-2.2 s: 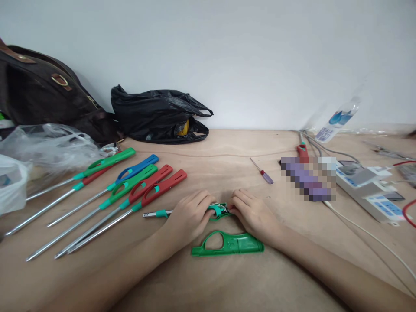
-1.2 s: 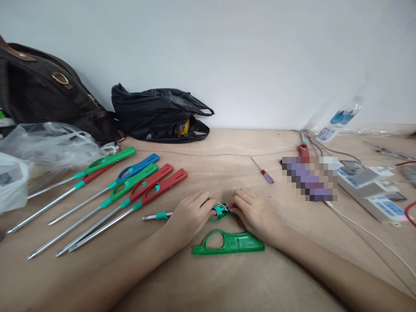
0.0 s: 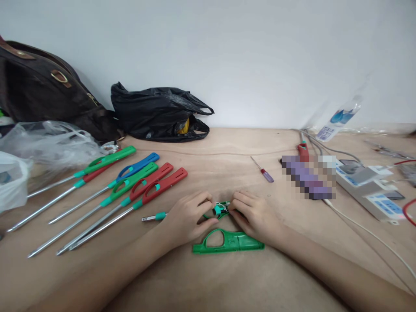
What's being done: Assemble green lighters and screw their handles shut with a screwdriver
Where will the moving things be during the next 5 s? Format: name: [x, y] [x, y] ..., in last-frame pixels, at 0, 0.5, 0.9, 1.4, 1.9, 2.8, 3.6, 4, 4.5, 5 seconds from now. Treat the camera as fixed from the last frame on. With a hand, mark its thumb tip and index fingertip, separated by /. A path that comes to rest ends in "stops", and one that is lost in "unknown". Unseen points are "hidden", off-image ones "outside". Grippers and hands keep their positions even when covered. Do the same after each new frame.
left hand: [217, 218]/[214, 215] [218, 219]/[214, 216] [219, 218]/[215, 214] [218, 218]/[214, 210] [218, 218]/[215, 211] [218, 216]/[214, 213] [211, 211]/[213, 208] [206, 205]/[212, 208] stops
right hand: [232, 208]/[230, 216] [233, 208]/[235, 215] [231, 215]/[230, 222] [226, 211]/[224, 213] [221, 211]/[222, 216] [231, 209]/[218, 216] [231, 210]/[217, 218] [233, 210]/[213, 203] [233, 210]/[214, 208] [232, 210]/[215, 208]

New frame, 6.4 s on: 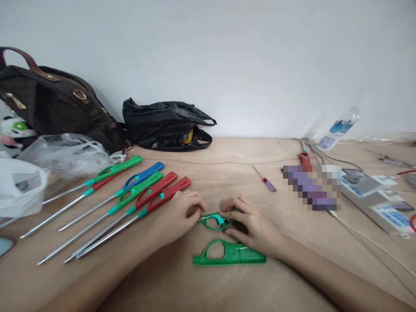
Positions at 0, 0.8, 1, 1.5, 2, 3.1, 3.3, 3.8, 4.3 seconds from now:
green handle cover half: [231, 254] [231, 254] [231, 254] [230, 253] [246, 191] [228, 213] stops
left hand: [199, 208]/[204, 215] [197, 213]/[198, 221] [198, 215]/[198, 221] [198, 215]/[198, 221] [197, 215]/[198, 221] [194, 216]/[205, 213] [195, 216]/[206, 216] stops
right hand: [227, 229]/[218, 220] [229, 222]/[221, 217] [231, 222]/[224, 216] [243, 262]/[240, 257] [247, 196]/[240, 193] [230, 218]/[232, 212] [229, 219]/[230, 212] [228, 220]/[225, 212] [228, 220]/[223, 211]

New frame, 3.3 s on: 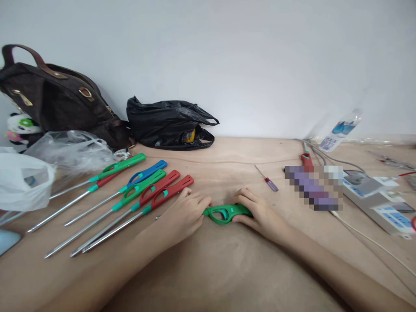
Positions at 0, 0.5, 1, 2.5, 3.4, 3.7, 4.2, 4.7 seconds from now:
left hand: [198, 213]/[209, 213] [198, 213]/[205, 217] [201, 214]/[207, 218] [218, 217]/[207, 216] [213, 218]/[211, 212] [213, 213]/[216, 206] [215, 213]/[215, 204] [215, 214]/[212, 213]
right hand: [231, 217]/[233, 210] [230, 218]/[227, 210] [230, 218]/[225, 209] [241, 219]/[233, 208] [244, 215]/[240, 205] [241, 212]/[240, 201] [239, 212]/[240, 204] [239, 218]/[237, 215]

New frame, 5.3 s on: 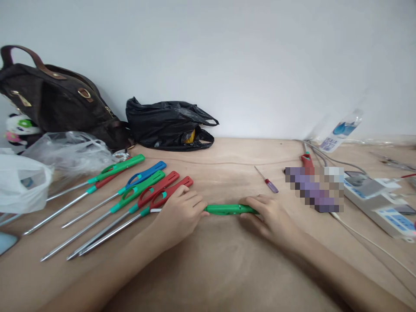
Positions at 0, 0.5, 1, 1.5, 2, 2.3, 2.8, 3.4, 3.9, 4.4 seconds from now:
green long-neck lighter: [214, 210] [218, 214] [219, 219] [224, 231] [225, 233] [233, 207] [231, 213] [229, 226] [231, 227] [233, 233]
green handle cover half: [229, 208] [228, 214] [227, 219] [228, 232] [228, 234] [242, 215] [240, 220] [238, 233] [249, 251] [244, 250]
left hand: [209, 208]/[203, 212] [216, 214]/[211, 214] [216, 218]/[213, 221] [228, 232]/[217, 233] [229, 235]/[218, 230] [203, 201]/[200, 187] [209, 192]/[205, 189] [232, 228]/[225, 223] [227, 222]/[225, 219] [231, 229]/[222, 226]
right hand: [243, 213]/[238, 210] [235, 221]/[236, 223] [233, 224]/[235, 230] [227, 234]/[234, 240] [229, 236]/[231, 240] [236, 222]/[238, 224] [233, 228]/[236, 228] [230, 243]/[231, 241] [231, 228]/[236, 249] [232, 230]/[245, 256]

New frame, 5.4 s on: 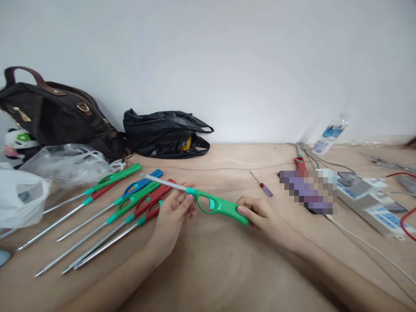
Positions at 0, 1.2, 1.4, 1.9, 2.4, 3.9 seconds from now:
green long-neck lighter: [203, 198] [213, 225] stops
green handle cover half: [222, 207] [222, 222] [221, 221] [221, 221] [221, 221] [225, 226]
left hand: [200, 196]/[197, 198] [217, 227]/[230, 222] [218, 229]/[230, 224] [219, 228]/[231, 224] [220, 228]/[230, 224] [218, 228]/[232, 220]
right hand: [236, 207]/[240, 220] [277, 207]/[273, 212] [268, 211]/[264, 215] [240, 219]/[240, 225] [235, 218]/[239, 224] [261, 189]/[266, 186]

